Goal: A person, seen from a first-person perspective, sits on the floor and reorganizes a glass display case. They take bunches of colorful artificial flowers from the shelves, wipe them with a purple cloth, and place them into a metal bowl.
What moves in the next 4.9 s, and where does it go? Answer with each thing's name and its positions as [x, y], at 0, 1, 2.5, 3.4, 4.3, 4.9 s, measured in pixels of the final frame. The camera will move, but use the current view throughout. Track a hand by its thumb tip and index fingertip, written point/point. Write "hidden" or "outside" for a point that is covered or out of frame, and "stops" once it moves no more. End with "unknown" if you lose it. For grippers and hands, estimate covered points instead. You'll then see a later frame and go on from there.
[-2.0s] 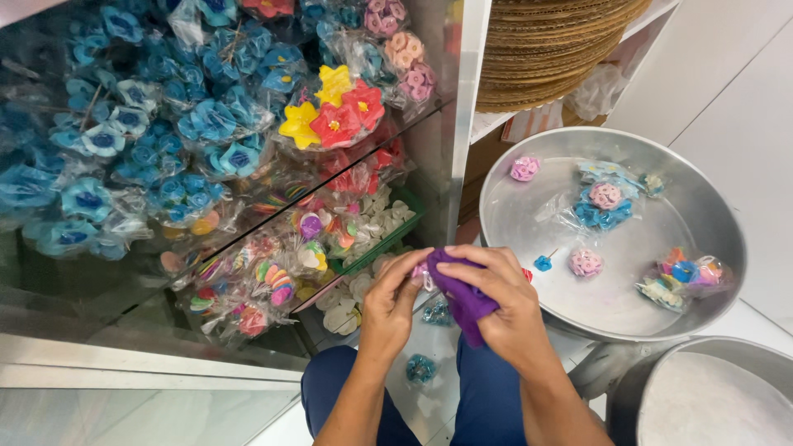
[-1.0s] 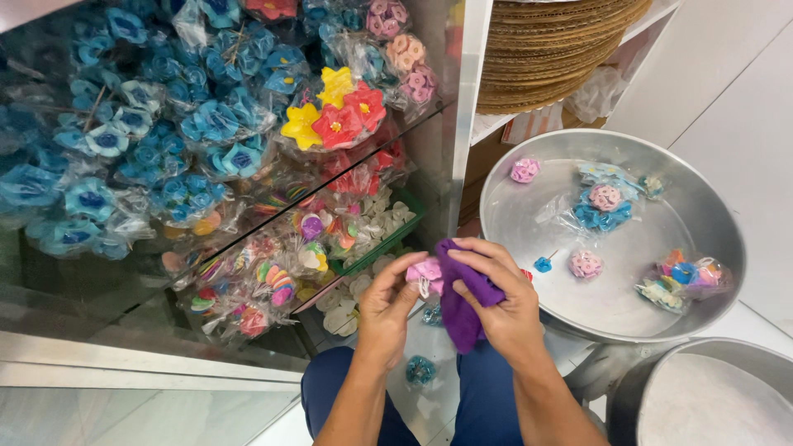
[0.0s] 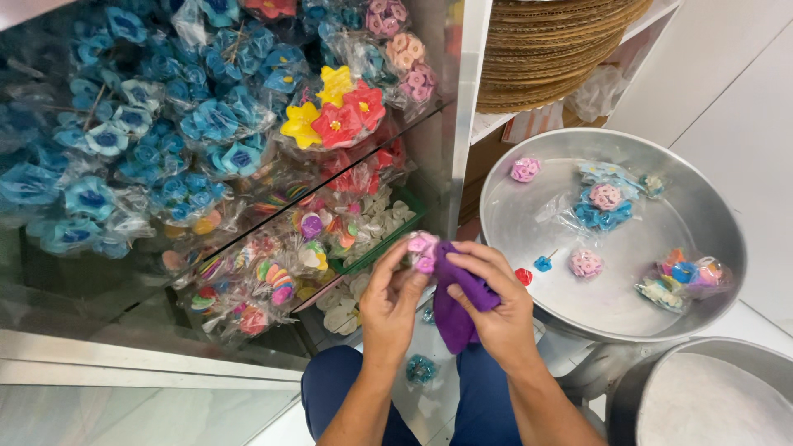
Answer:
purple cloth: [457, 297] [449, 297] [460, 289] [455, 289] [430, 288] [386, 166]
wrapped lilac-pink flower bunch: [423, 251] [412, 256] [421, 263] [421, 266] [389, 244] [322, 103]
left hand: [420, 274]/[410, 242] [417, 276]/[402, 243] [424, 281]/[414, 249] [414, 277]/[416, 249] [404, 269]/[377, 223] [355, 132]/[315, 89]
right hand: [448, 286]/[449, 260] [435, 292]/[436, 268] [447, 279]/[447, 251] [451, 267]/[447, 240] [426, 266]/[424, 232] [359, 136]/[360, 92]

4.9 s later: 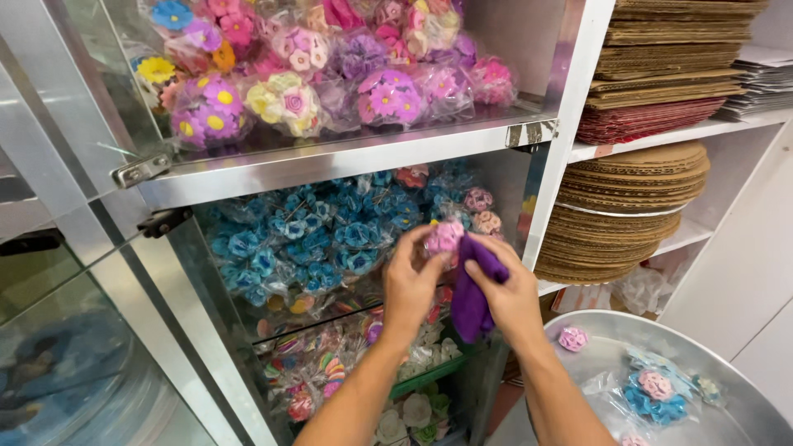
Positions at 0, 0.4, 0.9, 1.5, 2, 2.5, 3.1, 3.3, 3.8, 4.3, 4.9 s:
purple cloth: [475, 287] [465, 251] [455, 251] [455, 253] [472, 264] [549, 348] [687, 406] [723, 417] [746, 438] [745, 443] [685, 432]
wrapped lilac-pink flower bunch: [444, 238] [433, 210] [430, 201] [430, 205] stops
wrapped pale pink flower bunch: [633, 440] [633, 440] [633, 440] [633, 440] [633, 440] [633, 440] [633, 440] [633, 440] hidden hidden [570, 366]
left hand: [457, 261]/[439, 229] [434, 226]/[422, 203] [434, 216]/[423, 193] [434, 220]/[422, 198] [422, 231]/[420, 203] [487, 251]/[490, 231] [591, 380]/[606, 367] [608, 424]/[632, 408] outside outside [578, 383]/[570, 350]
right hand: [461, 263]/[468, 237] [452, 232]/[458, 208] [445, 235]/[447, 208] [446, 240]/[449, 216] [461, 253]/[472, 223] [546, 327]/[558, 305] [707, 388]/[748, 381] [755, 408]/outside [778, 435]/outside outside/[792, 445] [721, 425]/[742, 426]

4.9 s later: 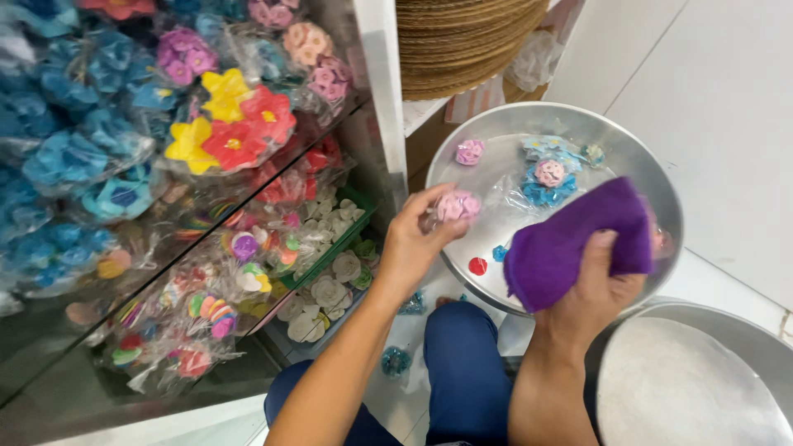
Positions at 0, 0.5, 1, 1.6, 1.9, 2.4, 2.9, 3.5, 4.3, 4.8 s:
purple cloth: [572, 245] [439, 283] [416, 286] [401, 300] [393, 307] [402, 297] [389, 314] [400, 299] [387, 302] [382, 306]
wrapped pale pink flower bunch: [456, 207] [392, 247] [382, 276] [369, 277] [359, 276] [366, 281] [353, 277] [359, 292] [352, 292] [349, 298]
left hand: [466, 224]/[454, 187] [410, 266]/[389, 222] [394, 294]/[376, 256] [379, 293]/[363, 261] [374, 290]/[356, 257] [375, 295]/[359, 262] [366, 291]/[354, 260] [362, 299]/[363, 270] [358, 299]/[352, 269] [359, 301]/[356, 273]
right hand: [608, 230]/[627, 220] [429, 271]/[446, 236] [407, 266]/[412, 232] [392, 279]/[390, 250] [382, 292]/[380, 262] [393, 276]/[394, 247] [378, 301]/[376, 272] [386, 277]/[380, 249] [375, 284]/[364, 255] [375, 295]/[359, 266]

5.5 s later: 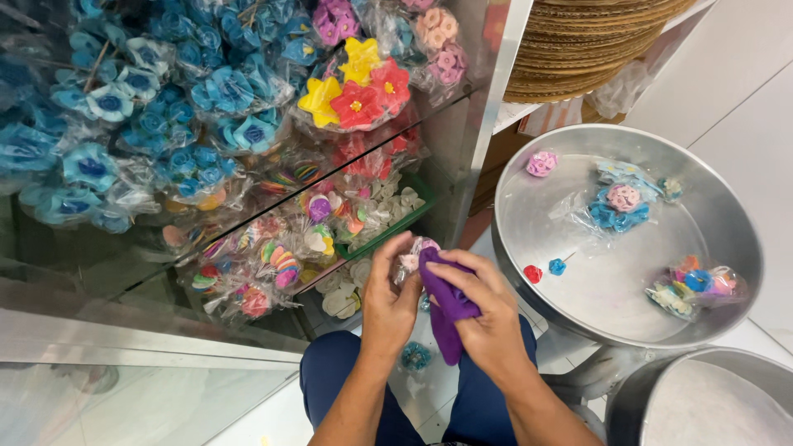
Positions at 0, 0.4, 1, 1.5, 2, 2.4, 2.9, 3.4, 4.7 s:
purple cloth: [446, 301] [462, 279] [448, 289] [447, 294] [459, 277] [446, 293] [458, 276] [444, 296] [453, 276]
wrapped pale pink flower bunch: [419, 253] [428, 263] [416, 268] [416, 257] [426, 268] [416, 259] [424, 263] [420, 251] [420, 261]
left hand: [423, 269]/[410, 235] [435, 284]/[422, 246] [430, 279]/[424, 243] [429, 272]/[418, 241] [434, 280]/[430, 248] [431, 271]/[422, 242] [433, 276]/[424, 246] [427, 267]/[419, 239] [429, 275]/[421, 246]
right hand: [435, 292]/[432, 264] [451, 261]/[454, 230] [436, 278]/[432, 251] [436, 283]/[435, 254] [448, 262]/[447, 235] [434, 283]/[431, 256] [446, 260]/[445, 234] [434, 289]/[427, 265] [442, 263]/[440, 236]

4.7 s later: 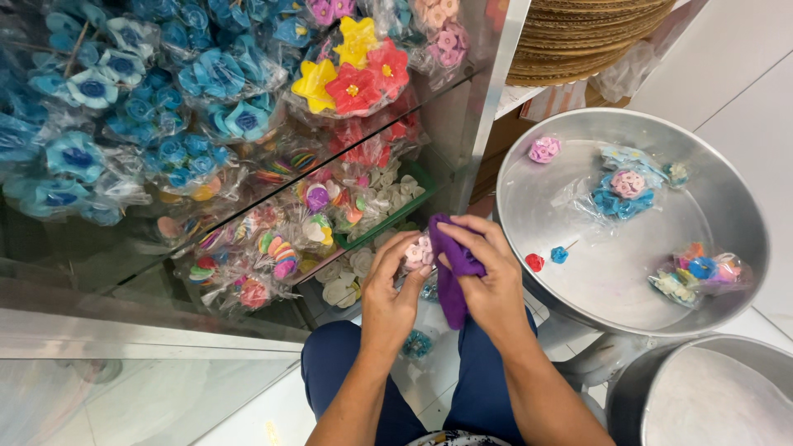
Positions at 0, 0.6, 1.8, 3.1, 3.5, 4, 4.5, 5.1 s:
purple cloth: [452, 266] [443, 280] [453, 269] [443, 284] [454, 270] [441, 282] [449, 273] [455, 263]
right hand: [441, 253]/[439, 226] [434, 270]/[424, 247] [442, 257]/[442, 226] [438, 277]/[426, 254] [445, 254]/[444, 224] [433, 276]/[422, 251] [441, 259]/[438, 228] [446, 249]/[443, 222]

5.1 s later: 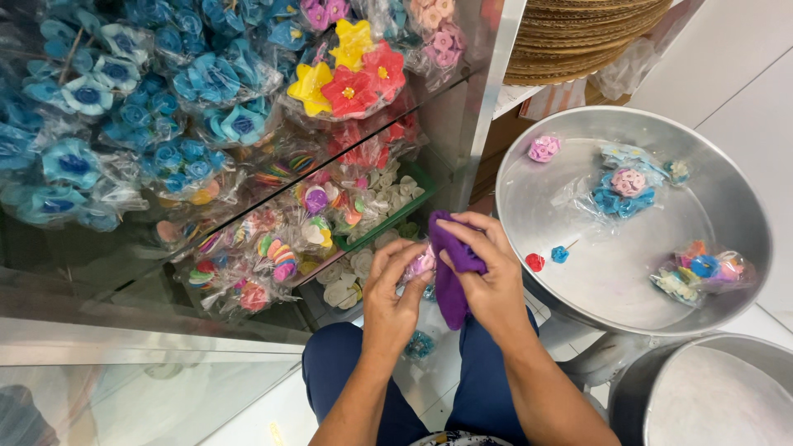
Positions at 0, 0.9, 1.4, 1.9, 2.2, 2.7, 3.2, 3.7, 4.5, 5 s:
purple cloth: [454, 265] [449, 281] [453, 272] [448, 282] [443, 292] [453, 279] [460, 275] [450, 283] [460, 287] [460, 271]
left hand: [427, 271]/[426, 244] [424, 269]/[419, 240] [432, 276]/[429, 243] [420, 267]/[410, 233] [419, 264]/[409, 235] [424, 268]/[410, 235] [424, 271]/[421, 240] [418, 265]/[418, 234] [419, 260]/[400, 239] [436, 274]/[425, 243]
right hand: [444, 251]/[440, 224] [438, 270]/[436, 239] [443, 259]/[441, 230] [438, 269]/[438, 236] [430, 285]/[425, 256] [443, 265]/[444, 233] [451, 259]/[451, 228] [441, 278]/[430, 253] [448, 276]/[447, 246] [450, 256]/[449, 227]

